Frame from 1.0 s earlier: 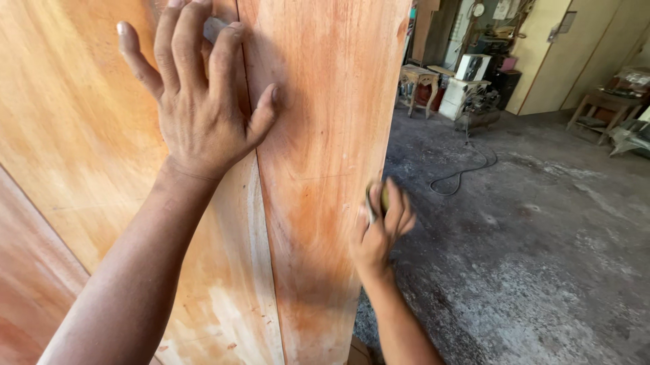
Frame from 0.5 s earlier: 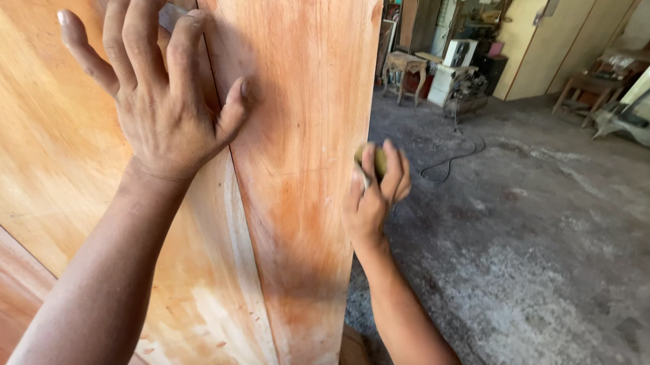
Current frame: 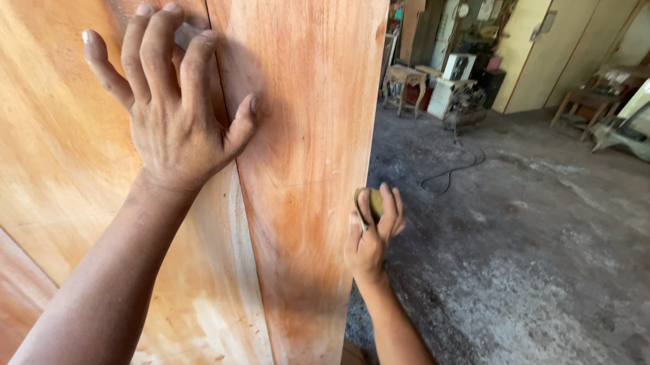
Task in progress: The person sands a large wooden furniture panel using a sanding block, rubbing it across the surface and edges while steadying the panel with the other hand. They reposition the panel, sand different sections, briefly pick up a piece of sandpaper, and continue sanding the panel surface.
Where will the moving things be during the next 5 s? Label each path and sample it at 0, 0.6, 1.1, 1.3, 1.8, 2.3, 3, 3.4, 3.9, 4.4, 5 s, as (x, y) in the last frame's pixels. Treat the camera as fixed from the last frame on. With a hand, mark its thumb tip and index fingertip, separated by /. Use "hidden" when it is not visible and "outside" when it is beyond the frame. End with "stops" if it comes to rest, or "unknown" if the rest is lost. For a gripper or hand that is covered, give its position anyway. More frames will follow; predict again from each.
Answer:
yellow-green folded sanding pad: (370, 204) (382, 81) (403, 7) (397, 65) outside outside hidden hidden (377, 6) outside (322, 35)
left hand: (253, 95)/(206, 36) (258, 95)/(217, 37) (265, 94)/(221, 37) (266, 96)/(222, 37) (265, 97)/(220, 34) (262, 93)/(213, 34) (266, 89)/(217, 30) (264, 92)/(215, 35) (270, 94)/(222, 33) (261, 94)/(215, 41) (261, 88)/(216, 35)
right hand: (359, 192)/(364, 167) (368, 110)/(369, 85) (381, 48)/(382, 33) (383, 64)/(386, 39) (391, 28)/(395, 2) (373, 4)/outside outside outside (375, 2)/outside outside (313, 35)/(280, 12)

